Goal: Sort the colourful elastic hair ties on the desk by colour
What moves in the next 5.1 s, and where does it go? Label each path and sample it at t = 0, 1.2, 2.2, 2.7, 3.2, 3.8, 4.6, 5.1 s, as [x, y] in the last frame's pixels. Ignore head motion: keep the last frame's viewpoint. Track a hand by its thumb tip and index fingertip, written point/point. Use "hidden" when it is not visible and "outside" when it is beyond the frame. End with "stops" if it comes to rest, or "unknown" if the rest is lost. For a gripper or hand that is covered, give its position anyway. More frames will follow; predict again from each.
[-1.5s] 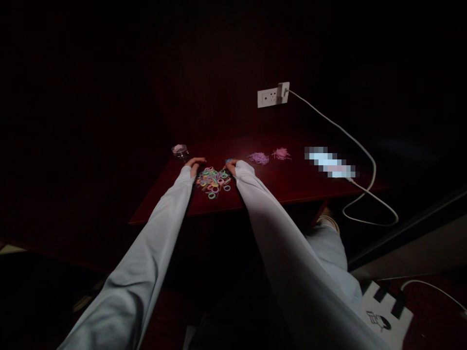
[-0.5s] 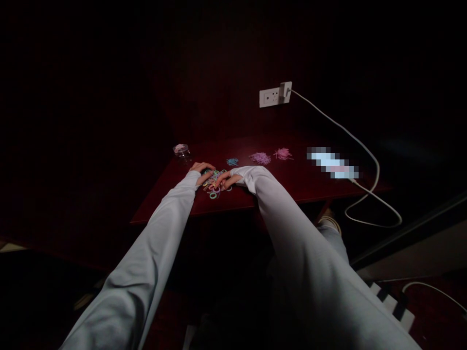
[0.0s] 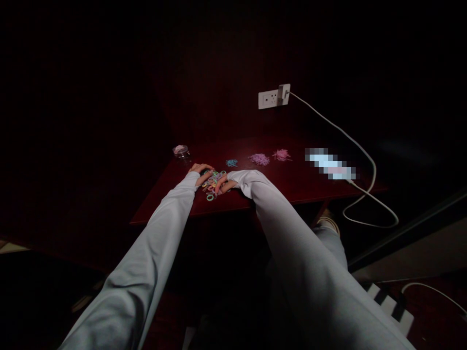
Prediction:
left hand: [210, 171]/[214, 172] [209, 168]/[214, 171] [210, 167]/[214, 171] [210, 168]/[214, 171] [205, 166]/[209, 169] [190, 161]/[194, 168] stops
right hand: [215, 198]/[213, 192] [210, 193]/[213, 190] [228, 161]/[231, 161] [233, 162]/[232, 162] unknown

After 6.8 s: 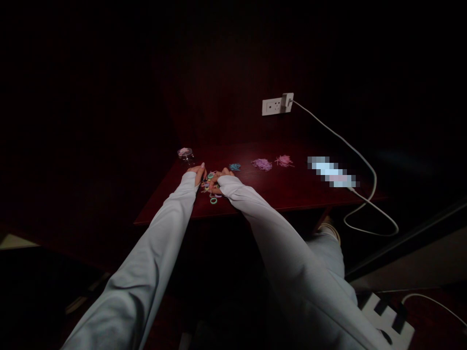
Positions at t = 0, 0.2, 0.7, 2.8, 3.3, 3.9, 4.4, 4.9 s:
left hand: [205, 161]/[202, 178] [204, 161]/[202, 178] [205, 162]/[203, 179] [210, 167]/[206, 176] [208, 166]/[205, 177] [198, 160]/[200, 174] [199, 161]/[200, 175] [211, 170]/[204, 177]

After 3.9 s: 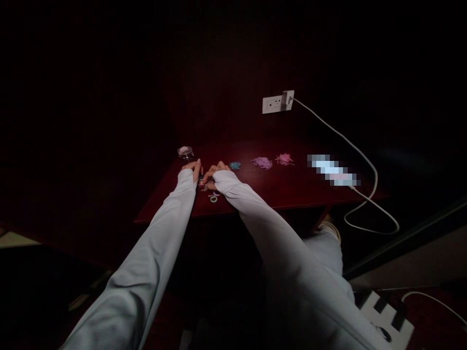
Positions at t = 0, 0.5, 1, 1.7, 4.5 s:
left hand: [199, 159]/[200, 173] [200, 160]/[201, 174] [211, 168]/[204, 176] [210, 166]/[205, 175] [210, 164]/[206, 179]
right hand: [206, 185]/[203, 185] [209, 184]/[209, 185] [212, 176]/[213, 177] [208, 172]/[212, 174] [218, 186]/[217, 184]

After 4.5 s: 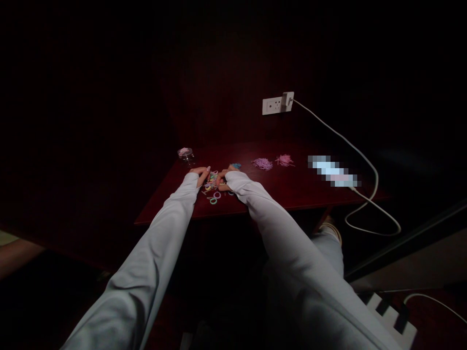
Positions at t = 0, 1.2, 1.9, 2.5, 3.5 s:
small blue hair tie: hidden [218, 174] [217, 175] [224, 167] [238, 166]
left hand: [210, 165]/[206, 180] [215, 171]/[209, 178] [216, 170]/[211, 179] [213, 168]/[212, 174] [197, 162]/[198, 169]
right hand: [218, 187]/[217, 185] [220, 174]/[218, 174] [216, 175]/[217, 176] [227, 168]/[225, 170] [239, 166]/[238, 167]

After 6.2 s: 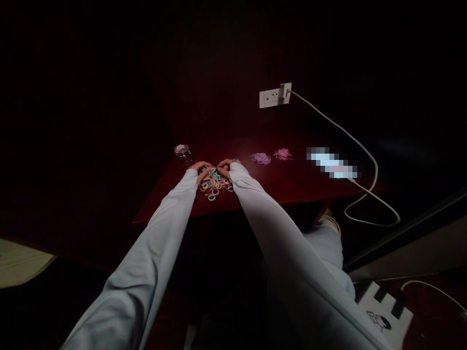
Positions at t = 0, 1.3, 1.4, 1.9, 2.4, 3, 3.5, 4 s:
small blue hair tie: hidden hidden hidden hidden hidden [212, 165] [213, 168] [236, 160]
right hand: [219, 168]/[218, 167] [215, 163]/[220, 167] [212, 163]/[217, 168] [206, 165]/[215, 169] [212, 165]/[219, 169] [204, 160]/[215, 170] [205, 162]/[215, 168] [236, 158]/[237, 162]

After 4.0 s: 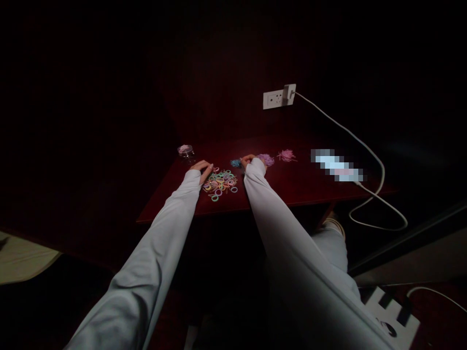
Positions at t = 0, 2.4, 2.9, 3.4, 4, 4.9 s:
small blue hair tie: hidden hidden hidden hidden [220, 168] [238, 161]
left hand: [213, 164]/[214, 171] [205, 172]/[206, 172] [207, 174]/[206, 174] [209, 167]/[208, 169] [209, 163]/[211, 165] [209, 163]/[211, 170]
right hand: [240, 159]/[241, 163] [234, 169]/[234, 171] [234, 168]/[233, 171] [228, 167]/[227, 169] [221, 167]/[221, 169] [238, 158]/[239, 159]

